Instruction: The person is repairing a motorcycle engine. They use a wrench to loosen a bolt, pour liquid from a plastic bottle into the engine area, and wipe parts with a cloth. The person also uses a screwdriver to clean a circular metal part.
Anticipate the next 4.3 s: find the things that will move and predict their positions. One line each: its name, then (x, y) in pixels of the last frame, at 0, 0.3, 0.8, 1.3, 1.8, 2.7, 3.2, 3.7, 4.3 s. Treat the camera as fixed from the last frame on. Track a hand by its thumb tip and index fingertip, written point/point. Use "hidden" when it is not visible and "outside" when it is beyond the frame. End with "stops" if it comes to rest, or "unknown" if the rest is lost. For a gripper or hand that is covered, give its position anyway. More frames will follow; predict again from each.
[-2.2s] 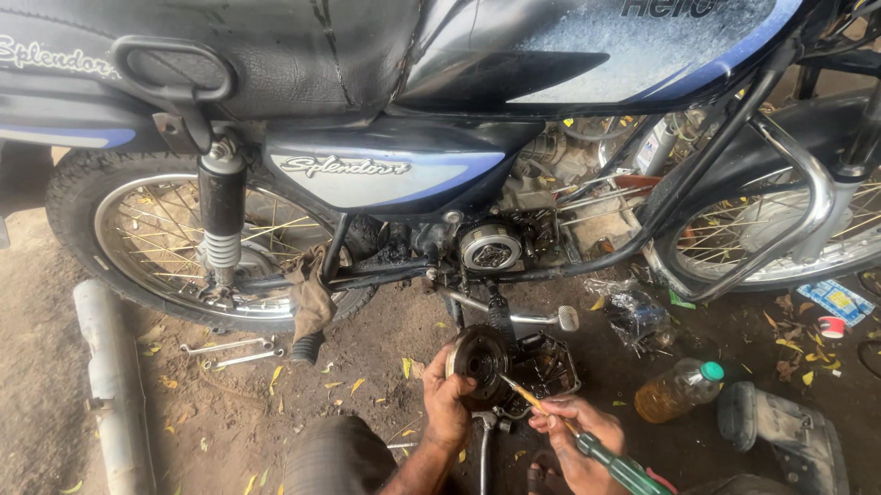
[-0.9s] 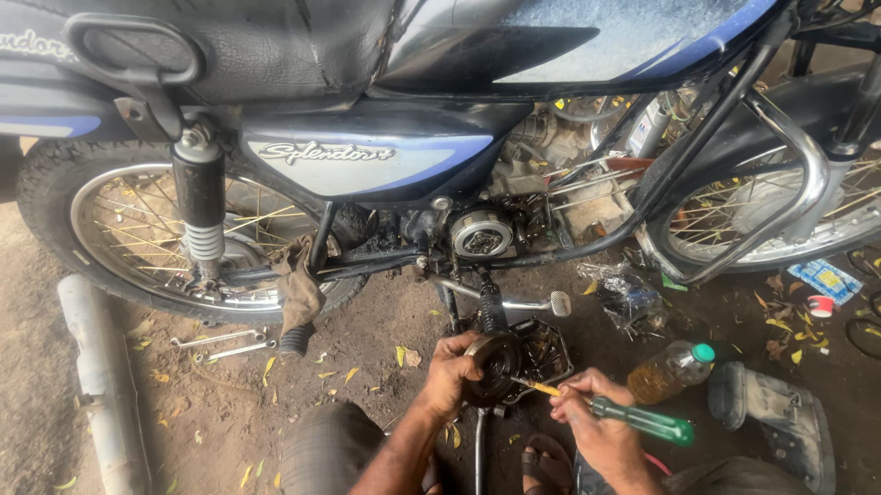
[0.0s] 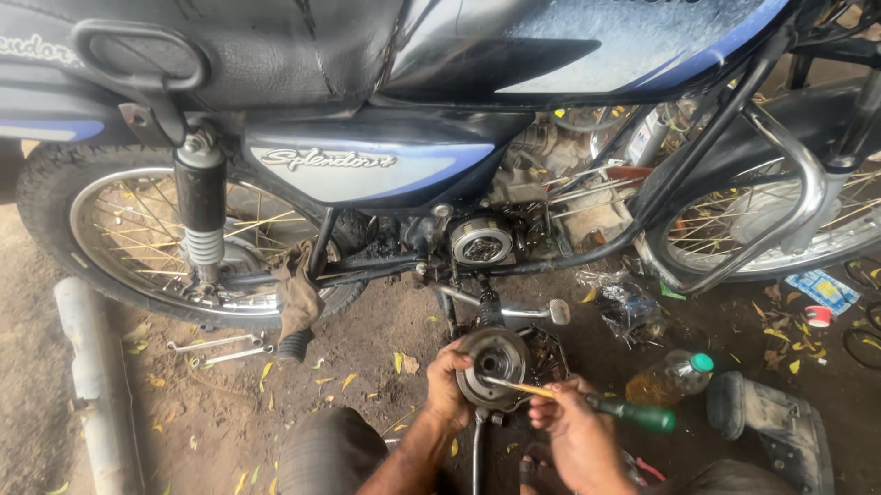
round metal clutch part: (494, 366) (492, 356) (494, 371) (510, 354) (503, 386) (546, 364) (543, 342) (533, 336) (516, 319)
green-handled screwdriver: (581, 400) (571, 402) (587, 387) (604, 373) (543, 372) stops
clear plastic bottle with green cap: (668, 380) (668, 380) (668, 380) (668, 380) (668, 380) (688, 353) (622, 265) (627, 261) (627, 256)
left hand: (468, 365)/(489, 338) (470, 366)/(479, 333) (474, 371)/(487, 343) (518, 396)/(515, 350) (487, 367)/(495, 373) (536, 363)/(534, 351) (527, 343)/(535, 317) (522, 333)/(523, 312) (504, 327)/(509, 306)
right hand: (557, 386)/(553, 392) (545, 379)/(539, 386) (554, 373)/(549, 378) (587, 369)/(579, 368) (574, 379)/(568, 373) (647, 359)/(669, 344) (578, 295)/(590, 273) (576, 293)/(588, 270) (577, 293)/(594, 266)

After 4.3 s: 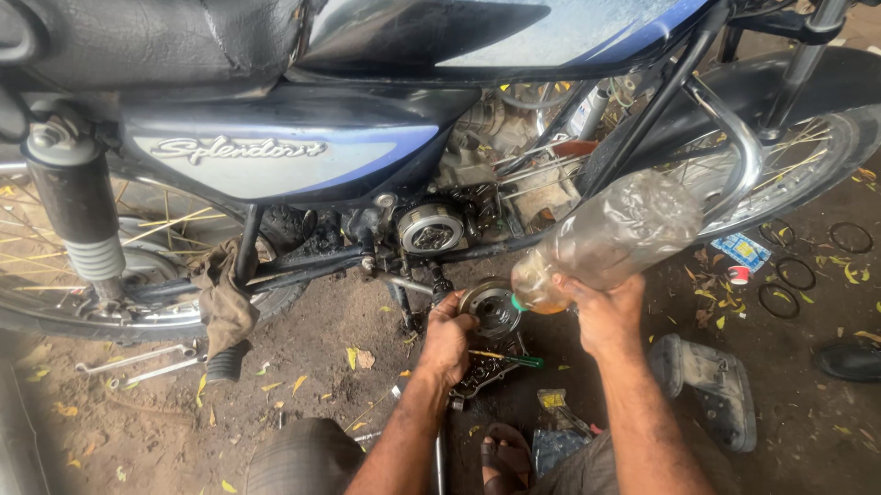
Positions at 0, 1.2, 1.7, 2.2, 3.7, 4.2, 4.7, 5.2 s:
round metal clutch part: (490, 311) (480, 290) (493, 325) (483, 317) (493, 298) (497, 297) (509, 299) (488, 294)
clear plastic bottle with green cap: (607, 241) (594, 245) (602, 242) (615, 234) (628, 228) (633, 225) (640, 220) (612, 224)
left hand: (478, 321)/(482, 298) (484, 298)/(504, 290) (486, 298)/(504, 293) (455, 304)/(490, 289) (474, 292)/(480, 283) (501, 302)/(488, 285) (489, 301)/(490, 283) (482, 297)/(480, 287)
right hand: (556, 282)/(572, 252) (553, 276)/(563, 254) (555, 269)/(567, 252) (565, 266)/(578, 242) (583, 257)/(593, 239) (583, 261)/(597, 239) (587, 256)/(600, 237) (565, 262)/(578, 237)

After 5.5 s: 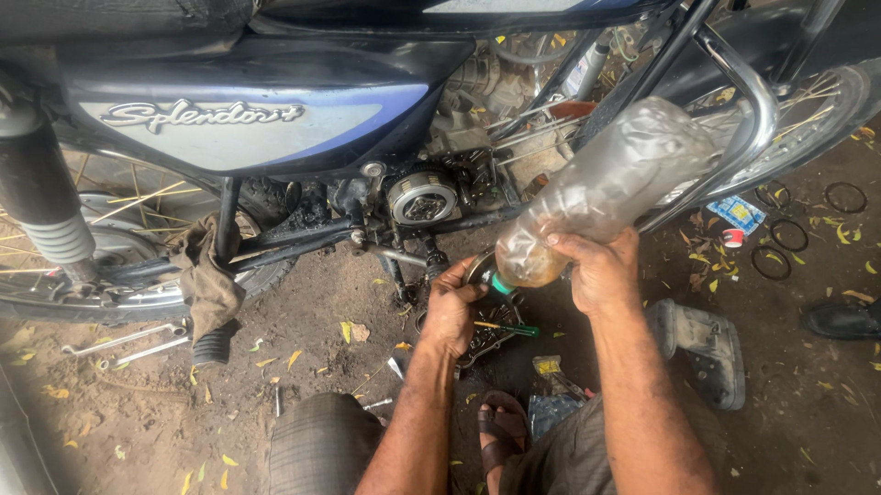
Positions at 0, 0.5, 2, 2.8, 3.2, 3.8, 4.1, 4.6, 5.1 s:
round metal clutch part: (483, 276) (468, 274) (492, 287) (485, 287) (491, 280) (483, 285) (486, 281) (502, 286) (506, 219)
clear plastic bottle with green cap: (603, 193) (637, 209) (669, 184) (700, 188) (691, 181) (720, 178) (738, 177) (726, 218) (652, 312)
left hand: (487, 284)/(490, 259) (446, 263)/(457, 255) (481, 263)/(500, 262) (477, 258)/(515, 268) (473, 263)/(515, 281) (460, 265)/(506, 280) (482, 263)/(468, 263) (505, 272)/(491, 244) (522, 213)/(476, 186)
right hand: (558, 235)/(562, 220) (601, 228)/(607, 213) (577, 232)/(590, 211) (581, 237)/(590, 222) (574, 239)/(582, 222) (579, 229)/(593, 208) (584, 238)/(593, 218) (640, 233)/(647, 220) (643, 304)/(632, 300)

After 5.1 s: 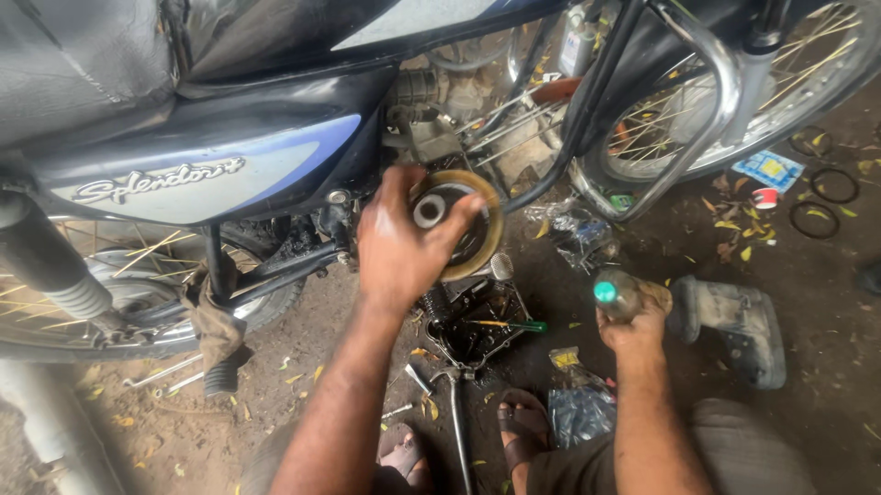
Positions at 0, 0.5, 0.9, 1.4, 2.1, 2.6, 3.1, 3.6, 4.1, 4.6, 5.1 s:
round metal clutch part: (452, 224) (431, 299) (446, 308) (402, 309) (135, 436) (157, 429) (246, 388) (237, 377) (273, 396) (271, 379) (299, 374)
clear plastic bottle with green cap: (629, 298) (605, 300) (606, 313) (581, 327) stops
dirty brown cloth: (213, 323) (213, 323) (213, 323) (213, 323) (143, 351) outside outside outside outside outside (193, 491)
left hand: (463, 218)/(420, 194) (439, 280)/(408, 266) (451, 291)/(425, 275) (384, 282)/(428, 291) (75, 429)/(115, 402) (125, 389)/(151, 379) (209, 379)/(253, 354) (207, 362)/(225, 342) (258, 365)/(272, 350) (251, 358)/(265, 346) (270, 354)/(295, 341)
right hand: (645, 284)/(634, 280) (613, 291)/(596, 290) (610, 302)/(587, 295) (624, 317)/(594, 320) (234, 324)/(250, 317) (190, 434)/(176, 425) (225, 374)/(221, 366) (267, 381)/(254, 374) (238, 429)/(229, 427) (311, 389)/(293, 374) (323, 385)/(310, 376)

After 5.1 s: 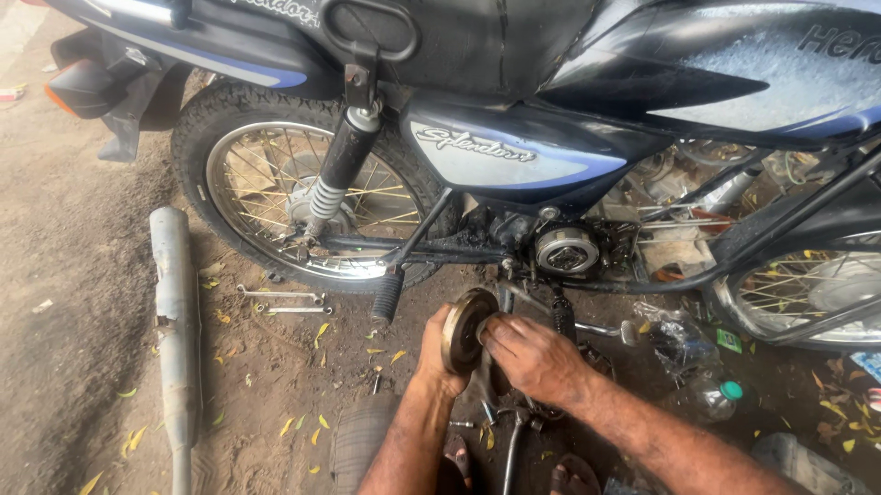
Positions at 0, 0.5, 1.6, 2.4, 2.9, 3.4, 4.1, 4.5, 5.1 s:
round metal clutch part: (468, 330) (477, 342) (472, 346) (458, 327) (497, 355) (483, 343) (488, 351) (487, 352) (505, 366)
dirty brown cloth: (489, 357) (507, 380) (512, 333) (539, 386) (510, 394) (538, 327) (506, 389) (509, 372) (536, 377)
left hand: (453, 304)/(476, 303) (468, 318)/(484, 305) (474, 312)/(497, 310) (447, 302)/(476, 301) (485, 330)/(503, 324) (483, 323)/(507, 329) (472, 322)/(484, 321) (498, 328)/(498, 324) (501, 342)/(490, 336)
right hand: (497, 344)/(490, 333) (532, 352)/(522, 338) (505, 365)/(489, 343) (563, 377)/(535, 360) (514, 359)/(504, 349) (523, 357)/(518, 339) (512, 366)/(497, 355) (519, 350)/(532, 325) (534, 313)/(515, 318)

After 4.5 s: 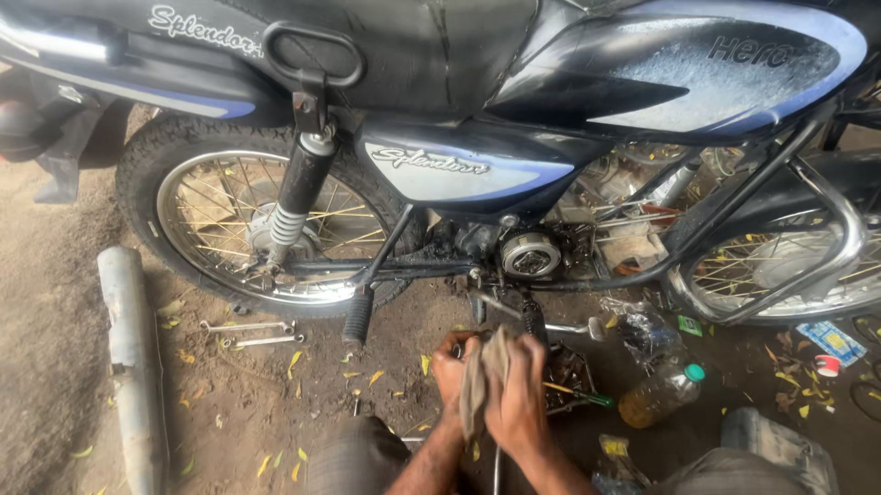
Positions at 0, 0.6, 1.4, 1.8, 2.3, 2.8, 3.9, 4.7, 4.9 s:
round metal clutch part: (465, 360) (484, 371) (481, 375) (493, 374) (498, 346) (500, 349) (415, 303) (579, 289) (579, 281)
dirty brown cloth: (483, 378) (511, 378) (503, 373) (517, 373) (536, 359) (577, 369) (420, 252) (411, 257) (411, 257)
left hand: (474, 335)/(474, 331) (478, 348)/(467, 343) (474, 349)/(476, 371) (477, 344)/(486, 361) (479, 342)/(495, 344) (462, 331)/(483, 334) (373, 295)/(398, 299) (498, 288)/(481, 284) (468, 274)/(461, 274)
right hand: (495, 354)/(505, 328) (507, 317)/(490, 323) (517, 324)/(493, 322) (524, 325)/(501, 323) (572, 327)/(544, 315) (575, 331)/(558, 315) (435, 261)/(424, 248) (544, 293)/(600, 282) (546, 284)/(600, 273)

